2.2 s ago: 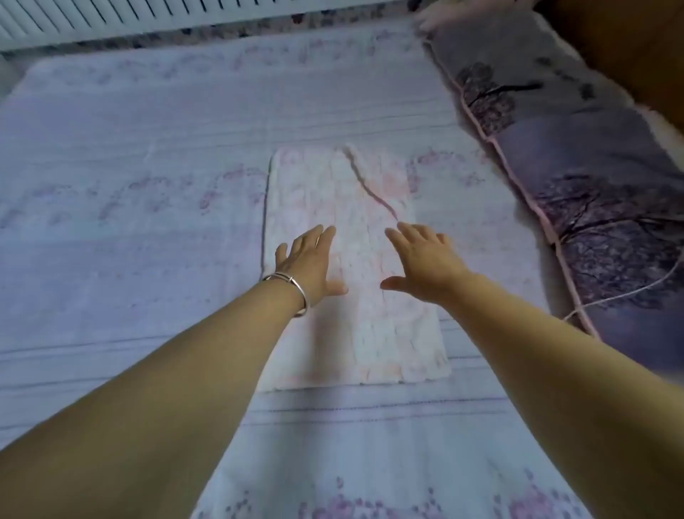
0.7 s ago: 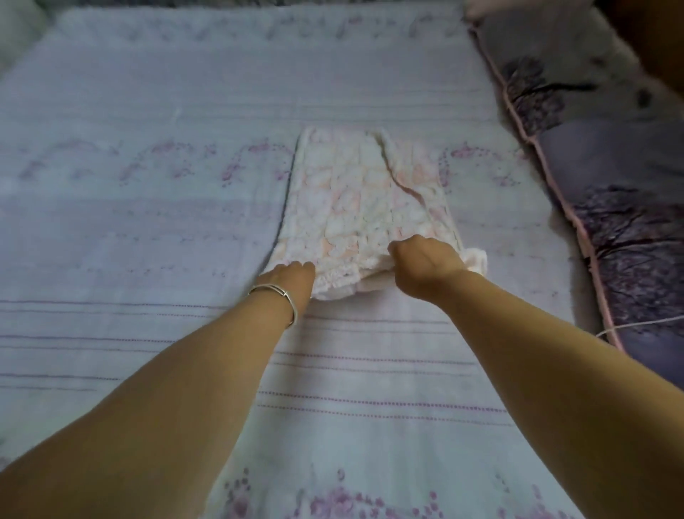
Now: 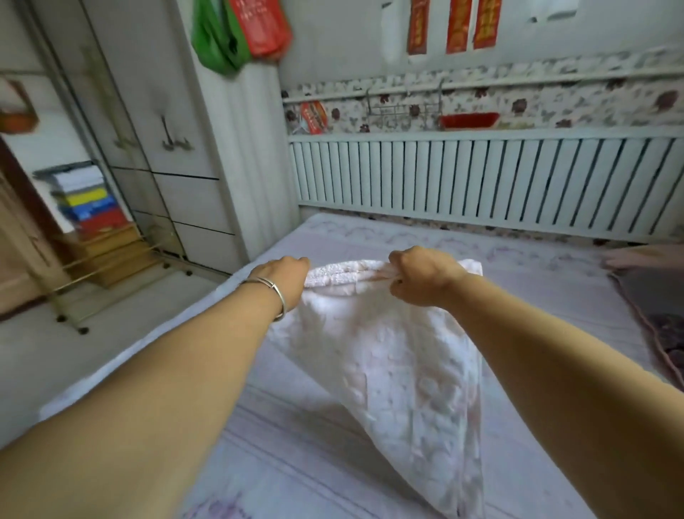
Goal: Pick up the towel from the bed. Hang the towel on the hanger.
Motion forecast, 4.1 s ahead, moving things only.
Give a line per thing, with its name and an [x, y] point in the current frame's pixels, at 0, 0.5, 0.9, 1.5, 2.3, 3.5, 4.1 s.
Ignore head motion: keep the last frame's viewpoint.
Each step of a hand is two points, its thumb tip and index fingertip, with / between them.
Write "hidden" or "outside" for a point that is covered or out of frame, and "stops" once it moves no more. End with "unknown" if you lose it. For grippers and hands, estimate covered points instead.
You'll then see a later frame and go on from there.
pink and white patterned towel: [390, 364] [15, 337] outside outside outside [52, 156] [54, 146]
left hand: [287, 278]/[297, 268] outside outside outside outside [33, 134]/[35, 131] [37, 117]/[43, 116]
right hand: [395, 276]/[397, 269] [44, 208]/[60, 202] outside outside outside [40, 123]/[39, 126] [57, 121]/[53, 118]

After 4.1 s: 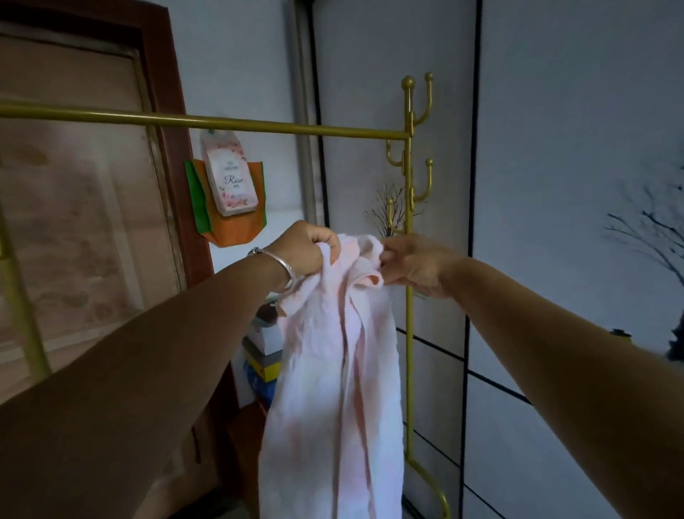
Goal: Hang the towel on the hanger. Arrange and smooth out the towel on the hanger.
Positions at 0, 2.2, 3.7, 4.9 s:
pink and white patterned towel: [335, 385] [305, 223] [260, 215] [263, 218]
left hand: [311, 259]/[339, 261] [238, 165]/[244, 134] [203, 111]/[200, 100] [236, 127]/[250, 110]
right hand: [369, 279]/[359, 264] [340, 145]/[346, 114] [287, 107]/[295, 108] [308, 124]/[300, 115]

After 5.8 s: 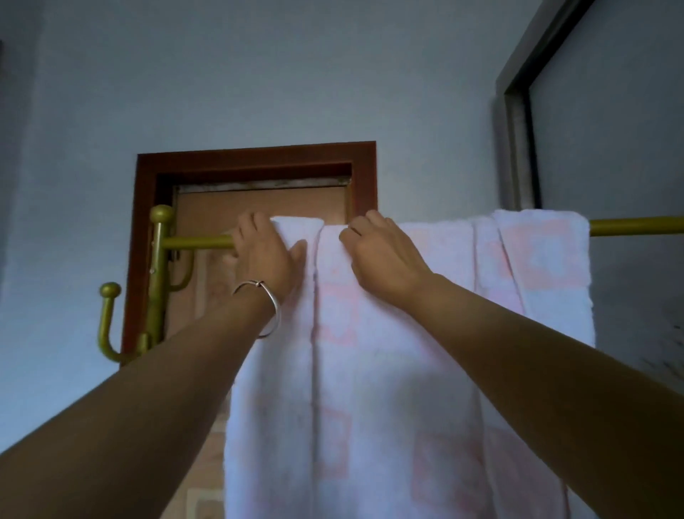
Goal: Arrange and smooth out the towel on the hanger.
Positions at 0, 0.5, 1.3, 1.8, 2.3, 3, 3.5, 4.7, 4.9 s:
pink and white patterned towel: [390, 375] [381, 388] [336, 353] [368, 377] [388, 407] [379, 391] [391, 369] [372, 340] [358, 334]
left hand: [298, 239]/[266, 221] [271, 260]/[283, 261] [207, 220]/[206, 226] [278, 288]/[288, 291] [304, 200]/[301, 205] [327, 183]/[306, 167] [397, 227]/[381, 223] [363, 217]/[365, 217] [381, 202]/[374, 203]
right hand: [366, 243]/[350, 235] [315, 254]/[309, 246] [318, 222]/[321, 234] [315, 230]/[319, 225] [341, 294]/[348, 293] [360, 320]/[390, 305] [401, 234]/[389, 235] [394, 153]/[391, 162] [348, 145]/[344, 157]

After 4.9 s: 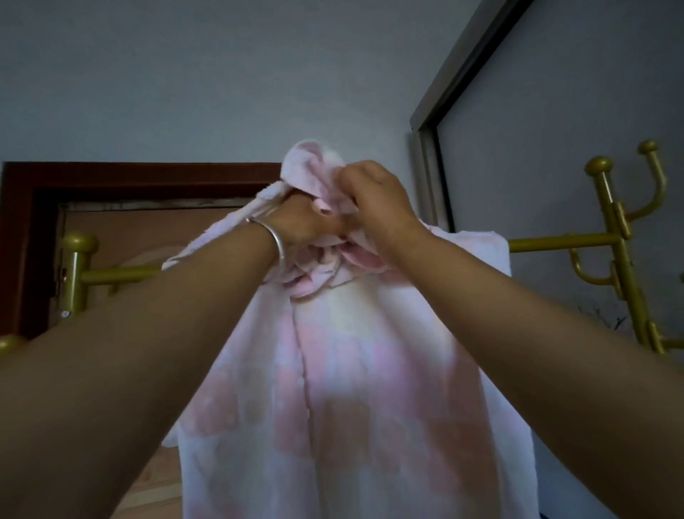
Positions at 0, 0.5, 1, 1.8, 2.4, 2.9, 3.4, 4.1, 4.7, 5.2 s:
pink and white patterned towel: [347, 358] [351, 323] [368, 320] [380, 354] [375, 353] [370, 360] [383, 364] [375, 378] [388, 375] [401, 354]
left hand: [355, 225]/[350, 226] [333, 171]/[320, 181] [310, 165]/[291, 173] [354, 231]/[362, 232] [316, 231]/[326, 219] [295, 268]/[311, 237] [294, 240]/[292, 224] [275, 271]/[283, 248] [293, 271]/[297, 272] [447, 241]/[444, 238]
right hand: [331, 169]/[328, 182] [407, 258]/[398, 246] [441, 297]/[436, 299] [416, 240]/[416, 247] [418, 239]/[422, 242] [421, 256]/[410, 240] [430, 241]/[422, 235] [447, 242]/[448, 248] [460, 254]/[446, 246] [488, 246]/[478, 232]

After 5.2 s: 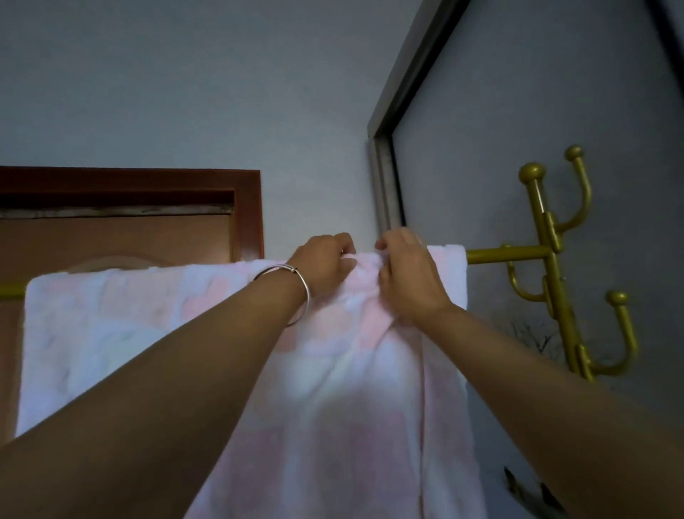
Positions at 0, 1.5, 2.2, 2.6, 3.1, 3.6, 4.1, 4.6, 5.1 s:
pink and white patterned towel: [289, 385] [386, 363] [391, 361] [388, 361] [393, 364] [382, 378] [308, 390] [249, 407] [204, 428]
left hand: [347, 257]/[349, 253] [448, 258]/[442, 245] [456, 247]/[452, 248] [446, 250]/[445, 251] [443, 250]/[442, 249] [386, 234]/[390, 237] [277, 257]/[276, 255] [117, 259]/[128, 259] [78, 306]/[77, 302]
right hand: [389, 262]/[381, 247] [488, 231]/[484, 241] [497, 236]/[496, 239] [517, 232]/[517, 232] [522, 229]/[514, 229] [453, 243]/[433, 239] [299, 256]/[301, 256] [194, 266]/[205, 266] [136, 277]/[141, 270]

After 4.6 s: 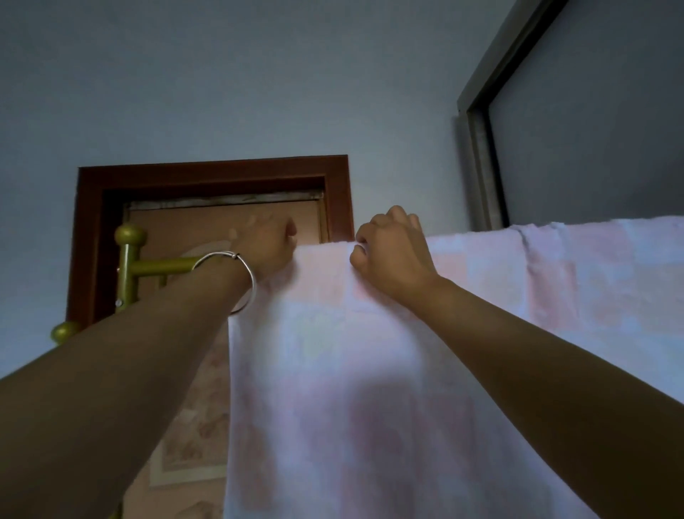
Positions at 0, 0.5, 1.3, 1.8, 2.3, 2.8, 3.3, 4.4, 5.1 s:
pink and white patterned towel: [417, 375] [384, 389] [379, 393] [417, 438] [449, 427] [497, 444] [496, 367] [542, 406] [481, 483]
left hand: [290, 235]/[294, 235] [265, 276]/[261, 272] [206, 258]/[222, 241] [286, 264]/[291, 241] [285, 264]/[296, 246] [366, 284]/[369, 271] [676, 346]/[682, 328] outside [324, 374]/[343, 343]
right hand: [362, 240]/[363, 241] [312, 250]/[310, 244] [332, 246]/[324, 239] [380, 259]/[372, 243] [409, 239]/[397, 236] [452, 271]/[440, 266] outside outside [393, 361]/[378, 355]

